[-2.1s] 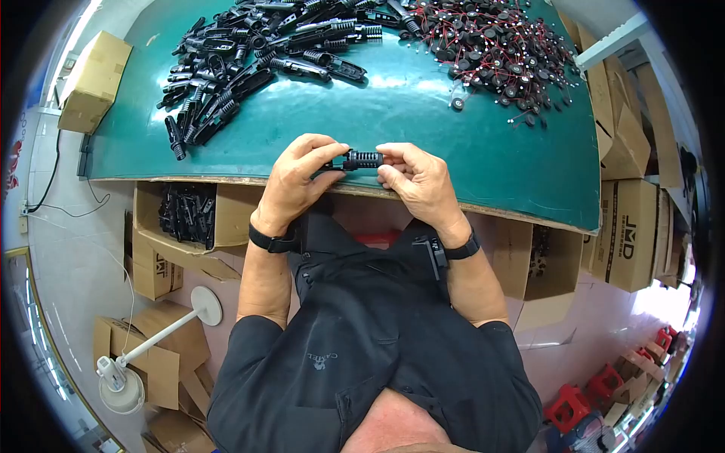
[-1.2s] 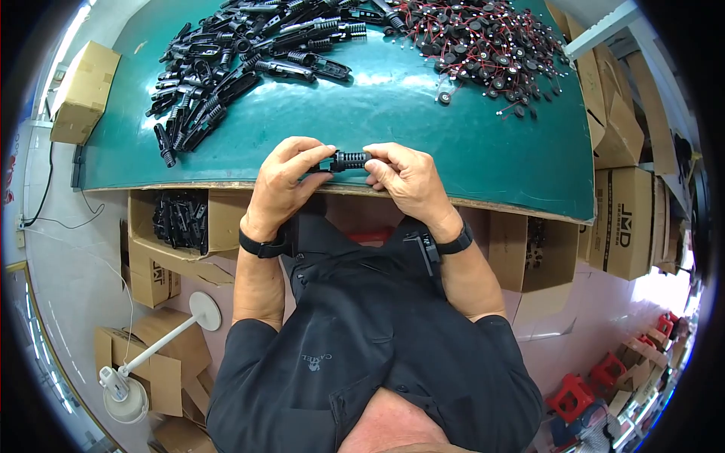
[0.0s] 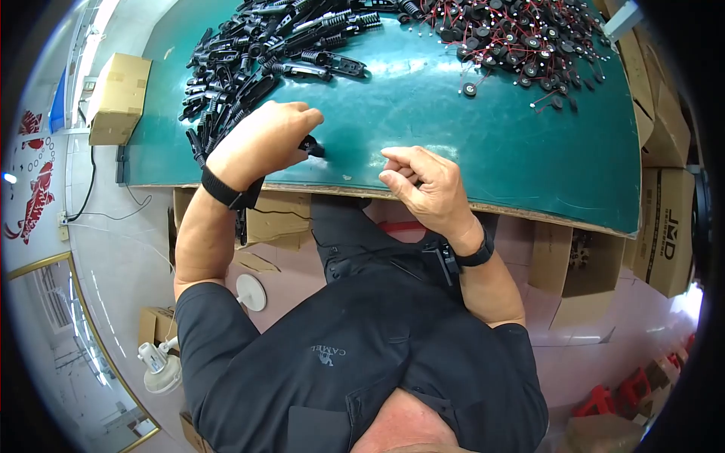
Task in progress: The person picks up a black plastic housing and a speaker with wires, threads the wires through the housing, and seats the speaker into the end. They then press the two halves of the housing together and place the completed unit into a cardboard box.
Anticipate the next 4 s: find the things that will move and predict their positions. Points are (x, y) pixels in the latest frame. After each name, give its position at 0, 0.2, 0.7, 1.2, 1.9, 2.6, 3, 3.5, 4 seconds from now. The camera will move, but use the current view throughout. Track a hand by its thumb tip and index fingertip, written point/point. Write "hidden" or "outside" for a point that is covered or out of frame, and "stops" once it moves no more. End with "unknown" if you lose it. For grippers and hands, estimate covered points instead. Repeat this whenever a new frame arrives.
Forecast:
black plastic housing: (308, 146) (304, 147) (195, 216) hidden hidden hidden hidden hidden hidden
black plastic housing: (301, 70) (301, 70) (301, 70) (301, 70) (306, 85) (308, 110) (318, 131) (325, 135) (331, 149)
round black speaker with wires: (469, 89) (469, 89) (469, 89) (469, 89) (449, 147) (443, 143) (451, 143) (451, 143) (433, 137)
left hand: (298, 149)/(315, 124) (297, 154)/(308, 125) (198, 221)/(195, 220) (219, 188)/(213, 186) (295, 93)/(303, 76) (308, 124)/(311, 109) (320, 144)/(323, 122) (321, 149)/(324, 115) (325, 166)/(329, 136)
right hand: (383, 174)/(383, 154) (384, 175)/(384, 155) (385, 169)/(382, 151) (411, 142)/(414, 125) (447, 154)/(441, 139) (440, 144)/(445, 130) (443, 150)/(453, 135) (437, 146)/(446, 131) (418, 142)/(425, 128)

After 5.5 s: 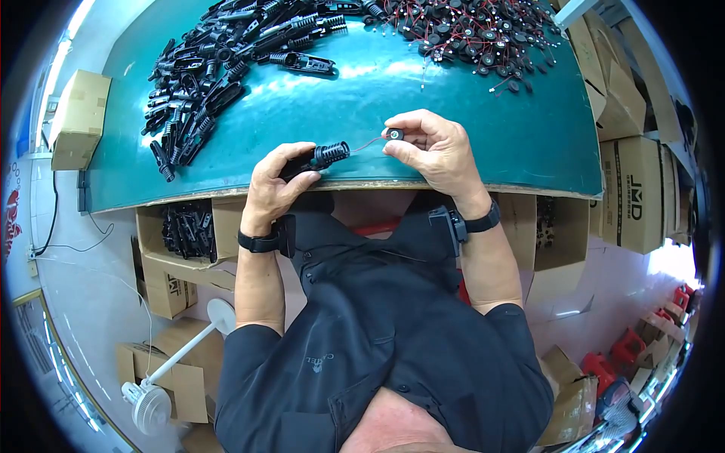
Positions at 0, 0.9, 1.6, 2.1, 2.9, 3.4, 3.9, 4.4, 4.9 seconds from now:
black plastic housing: (315, 160) (321, 167) (323, 167) (322, 168) (322, 167) (318, 166) (315, 166) (273, 141) (273, 138)
round black speaker with wires: (394, 134) (372, 142) (366, 157) (360, 161) (355, 162) (350, 159) (347, 159) hidden hidden
left hand: (316, 178)/(311, 147) (320, 184)/(319, 153) (320, 185)/(318, 155) (320, 187)/(318, 156) (318, 187)/(316, 154) (317, 186)/(316, 152) (316, 188)/(315, 155) (265, 151)/(262, 136) (264, 152)/(262, 133)
right hand: (389, 148)/(387, 126) (368, 157)/(364, 139) (361, 171)/(358, 150) (354, 174)/(356, 155) (356, 172)/(351, 150) (352, 166)/(349, 151) (350, 164)/(344, 148) (354, 164)/(352, 147) (355, 167)/(351, 151)

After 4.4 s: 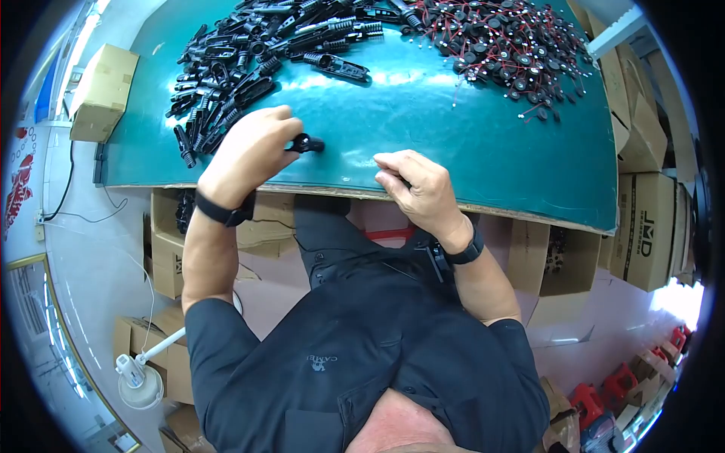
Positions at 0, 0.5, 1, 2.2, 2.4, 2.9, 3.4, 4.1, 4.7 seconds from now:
black plastic housing: (301, 144) (301, 140) (175, 216) hidden hidden hidden hidden hidden hidden
black plastic housing: (339, 66) (339, 66) (339, 66) (323, 116) (325, 121) (326, 127) stops
round black speaker with wires: hidden hidden hidden hidden hidden (553, 122) (446, 130) (465, 142) (474, 137)
left hand: (292, 152)/(291, 137) (291, 153)/(290, 134) (178, 213)/(168, 219) (322, 142)/(318, 119) (315, 147)/(313, 134) (314, 152)/(310, 141) (318, 155)/(312, 145) (319, 155)/(311, 147) (321, 150)/(313, 138)
right hand: (380, 176)/(379, 159) (380, 179)/(378, 163) (374, 177)/(371, 164) (511, 100)/(522, 91) (551, 113)/(561, 107) (543, 118)/(549, 112) (462, 133)/(464, 121) (465, 148)/(466, 135) (470, 140)/(476, 127)

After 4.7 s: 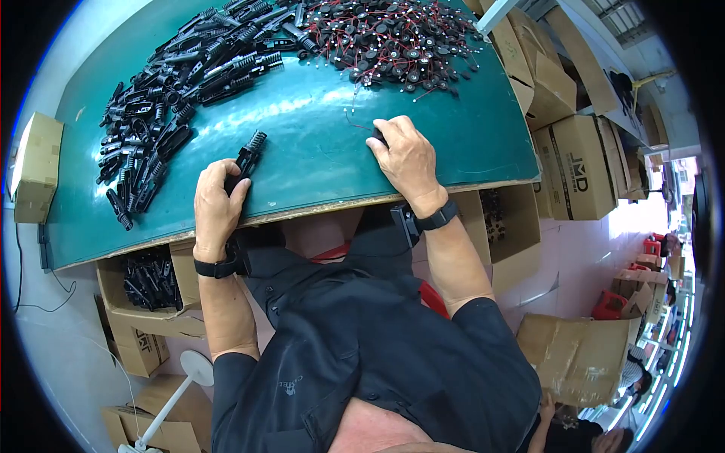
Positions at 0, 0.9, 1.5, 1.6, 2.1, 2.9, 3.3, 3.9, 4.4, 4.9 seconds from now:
black plastic housing: (244, 163) (275, 182) (274, 182) (274, 182) (271, 183) (268, 184) (266, 185) stops
round black speaker with wires: (378, 134) (353, 142) (328, 148) (326, 149) (322, 152) (325, 153) (326, 153) (323, 155) (322, 155) (317, 155)
left hand: (244, 182)/(235, 172) (272, 197)/(266, 172) stops
right hand: (375, 138)/(378, 125) (352, 147)/(350, 133) (331, 152)/(324, 139) (328, 155)/(321, 142) (324, 158)/(317, 145) (324, 159)/(319, 145) (324, 159)/(319, 145) (321, 161)/(316, 147) (318, 163)/(314, 148) (312, 167)/(311, 148)

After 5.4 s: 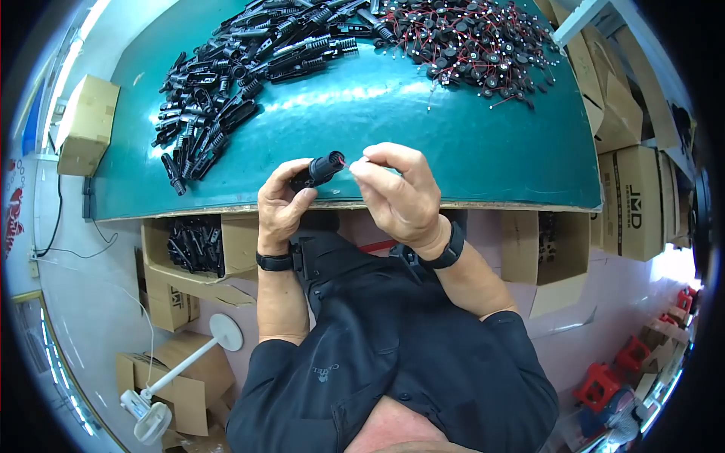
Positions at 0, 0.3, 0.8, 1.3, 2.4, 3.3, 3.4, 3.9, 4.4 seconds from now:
black plastic housing: (317, 172) (312, 177) (307, 191) (313, 193) hidden (335, 185) (336, 186) (343, 184) (344, 186)
round black speaker with wires: (364, 162) hidden hidden hidden hidden (377, 177) stops
left hand: (317, 192)/(308, 162) (315, 194)/(303, 165) (312, 203)/(299, 175) (313, 212)/(304, 180) unknown
right hand: (360, 175)/(358, 164) (359, 199)/(355, 196) (357, 223)/(353, 225) (360, 222)/(351, 225) (355, 233)/(346, 235) (375, 192)/(375, 169) (374, 192)/(374, 170) (378, 187)/(378, 170) (383, 186)/(379, 170)

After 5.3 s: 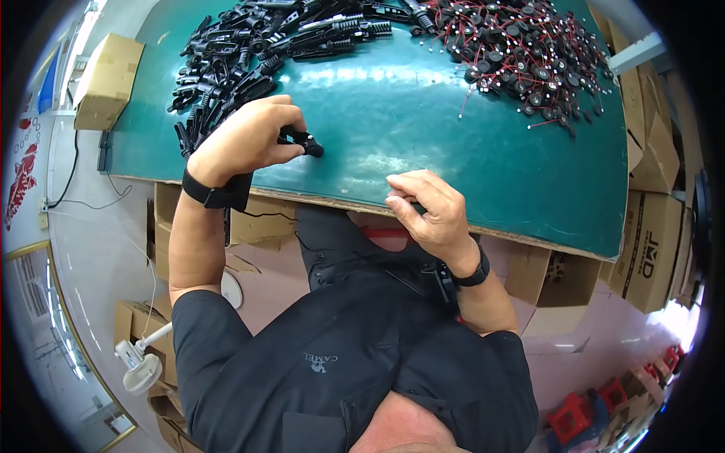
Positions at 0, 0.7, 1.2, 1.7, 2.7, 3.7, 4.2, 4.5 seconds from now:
black plastic housing: (299, 140) (185, 204) hidden hidden hidden hidden hidden hidden
black plastic housing: (183, 139) (183, 139) (183, 139) (183, 139) (354, 184) (333, 152) (335, 150) (339, 159)
round black speaker with wires: hidden hidden hidden hidden (588, 158) (583, 180) (484, 176) (456, 172)
left hand: (295, 154)/(298, 134) (187, 214)/(182, 211) (239, 191)/(232, 182) (182, 182)/(178, 182) (328, 202)/(334, 181) (330, 167)/(340, 141) (333, 170)/(334, 140) (340, 181)/(340, 152)
right hand: (389, 200)/(390, 181) (388, 193)/(386, 181) (389, 185)/(387, 174) (380, 185)/(381, 175) (389, 177)/(390, 161) (567, 162)/(575, 158) (477, 168)/(483, 154) (449, 163)/(451, 146)

